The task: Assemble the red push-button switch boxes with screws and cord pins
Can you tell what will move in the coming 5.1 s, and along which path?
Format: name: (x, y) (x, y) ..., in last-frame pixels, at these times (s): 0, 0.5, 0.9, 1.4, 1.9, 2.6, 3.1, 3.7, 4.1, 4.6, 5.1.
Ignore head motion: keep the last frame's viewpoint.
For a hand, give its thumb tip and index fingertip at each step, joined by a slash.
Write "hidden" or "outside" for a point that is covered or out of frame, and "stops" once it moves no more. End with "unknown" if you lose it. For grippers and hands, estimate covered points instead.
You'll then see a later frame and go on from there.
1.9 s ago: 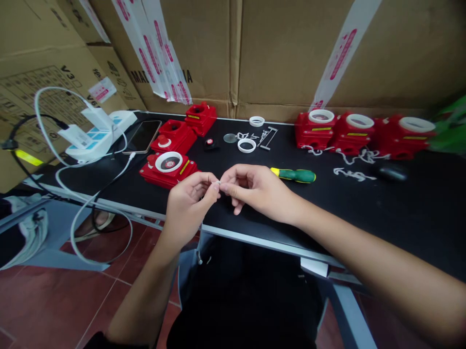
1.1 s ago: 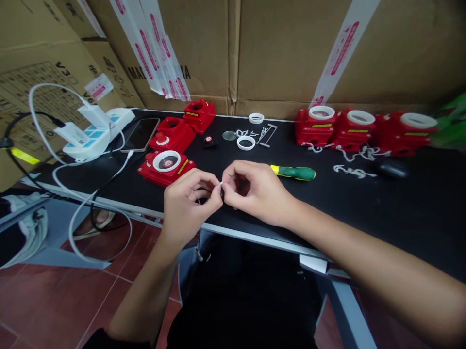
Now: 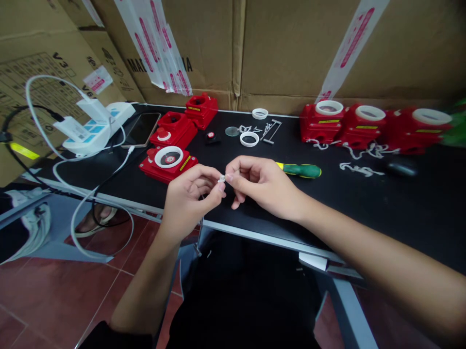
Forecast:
white cord with metal pin: (221, 180) (222, 180) (225, 174) (226, 174) (225, 174) (228, 174) (233, 174) (233, 180) (215, 174) (221, 177) (224, 182)
left hand: (225, 184)/(221, 180) (224, 179)/(224, 177) (221, 180)/(230, 172) (221, 179)/(228, 180) (223, 177)/(226, 181) (226, 185)/(229, 181) (223, 184)/(236, 179) (228, 187)/(235, 196) (211, 171)/(219, 166) (221, 180)/(227, 185) (224, 185)/(228, 191)
right hand: (215, 184)/(229, 184) (217, 185)/(224, 178) (234, 164)/(236, 171) (236, 158)/(241, 164) (227, 169)/(236, 174) (231, 154)/(242, 160) (237, 149)/(247, 157) (242, 146)/(250, 155) (228, 189)/(228, 193) (228, 175)/(228, 178) (222, 180)/(230, 180)

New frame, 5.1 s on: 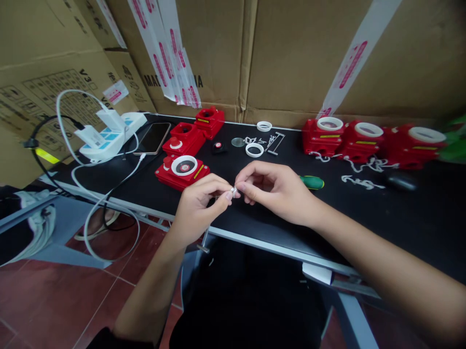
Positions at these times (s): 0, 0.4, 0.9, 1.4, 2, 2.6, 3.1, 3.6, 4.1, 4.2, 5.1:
left hand: (232, 193)/(236, 199) (232, 193)/(235, 197) (232, 194)/(235, 199) (234, 194)/(234, 201) (231, 191)/(234, 197) (235, 191)/(233, 188) (232, 194)/(231, 192) (230, 189)/(230, 192) (231, 188)/(230, 192) (230, 189)/(230, 193) (229, 194)/(228, 199)
right hand: (233, 190)/(238, 189) (231, 196)/(240, 190) (238, 196)/(242, 195) (232, 196)/(241, 191) (234, 198)/(235, 196) (240, 196)/(241, 197) (237, 195)/(236, 199) (240, 188)/(239, 189) (238, 190)/(239, 193) (241, 191)/(242, 193) (249, 186)/(251, 187)

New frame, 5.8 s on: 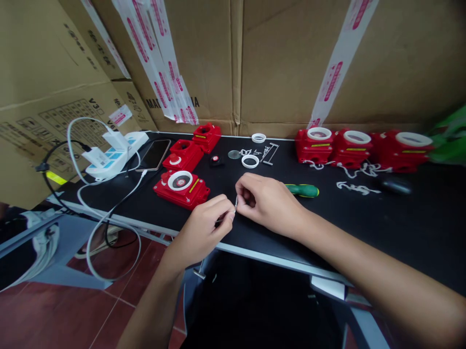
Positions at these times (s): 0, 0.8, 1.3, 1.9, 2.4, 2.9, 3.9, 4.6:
red switch box with white ring and yellow label: (181, 188) (181, 188) (192, 190) (196, 192) (188, 192) (234, 167) (295, 134) (298, 143)
white cord with metal pin: (235, 206) (216, 205) (232, 204) (242, 215) (245, 216) (230, 218) (314, 146) (314, 163)
left hand: (230, 212)/(225, 225) (178, 201)/(185, 198) (198, 200)/(180, 175) (203, 200)/(184, 177) (194, 203)/(165, 172) unknown
right hand: (243, 200)/(242, 199) (248, 190)/(246, 191) (235, 234)/(244, 230) (267, 228)/(262, 230) (279, 241)/(270, 243) (258, 239)/(258, 246) (345, 141)/(337, 141) (341, 161)/(337, 154)

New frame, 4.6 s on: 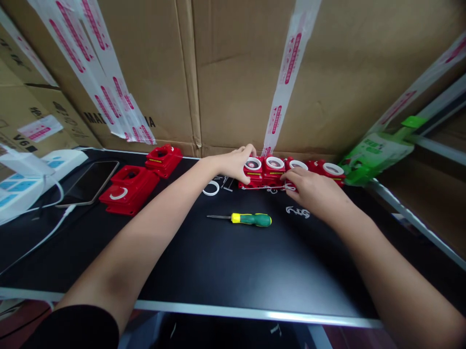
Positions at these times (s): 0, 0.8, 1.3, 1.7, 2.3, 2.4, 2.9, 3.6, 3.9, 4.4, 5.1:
white cord with metal pin: (268, 188) (272, 188) (267, 193) (269, 192) (273, 194) (262, 198) stops
left hand: (247, 183)/(255, 161) (246, 163)/(241, 142) (228, 197)/(235, 185) (238, 186)/(240, 176) (236, 186)/(234, 176) (236, 186)/(233, 176) (237, 183)/(232, 179) (200, 158)/(203, 156) (176, 177)/(180, 169) (177, 195)/(180, 179) (179, 197)/(176, 183)
right hand: (287, 188)/(284, 181) (286, 188)/(281, 185) (278, 184)/(276, 186) (275, 188)/(272, 191) (275, 186)/(272, 187) (271, 182)/(266, 177) (252, 181)/(254, 166) (268, 177)/(271, 164) (277, 177)/(276, 170) (272, 182)/(269, 178) (269, 185)/(266, 182)

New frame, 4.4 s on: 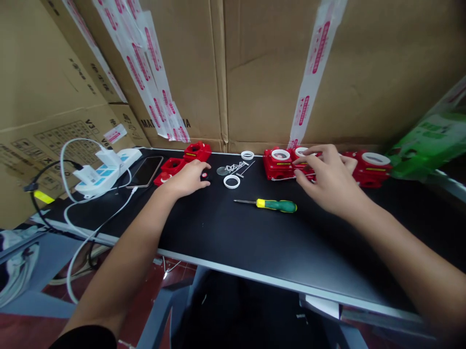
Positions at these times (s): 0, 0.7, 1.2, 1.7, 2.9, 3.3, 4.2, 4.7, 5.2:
red cover with round hole and button: (169, 170) (169, 170) (169, 170) (168, 168) (208, 225) stops
white plastic ring: (232, 181) (232, 181) (232, 181) (232, 181) (227, 182) (218, 207) (219, 217) stops
left hand: (208, 183)/(210, 170) (210, 184)/(208, 173) (177, 157)/(160, 151) (177, 171)/(166, 157) (211, 232)/(209, 205) (210, 234)/(209, 209) (213, 234)/(212, 213) stops
right hand: (298, 170)/(295, 167) (295, 173)/(291, 171) (293, 173)/(290, 174) (292, 177)/(284, 180) (234, 186)/(232, 187) (226, 215)/(225, 216) (224, 229)/(216, 207) (221, 230)/(215, 204) (219, 230)/(214, 205)

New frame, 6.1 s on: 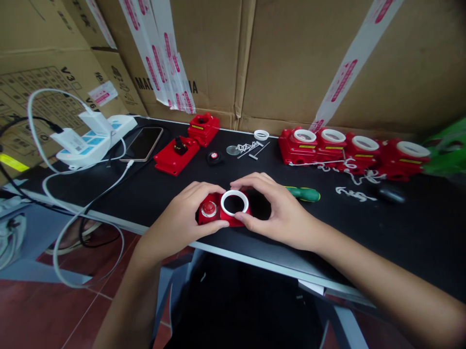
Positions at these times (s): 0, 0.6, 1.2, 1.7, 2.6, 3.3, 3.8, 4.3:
right hand: (235, 215)/(232, 191) (224, 217)/(234, 197) (230, 219)/(231, 195) (237, 222)/(229, 196) (245, 221)/(238, 199) (250, 201)/(242, 203) (250, 197)/(242, 199) (250, 195)/(248, 202)

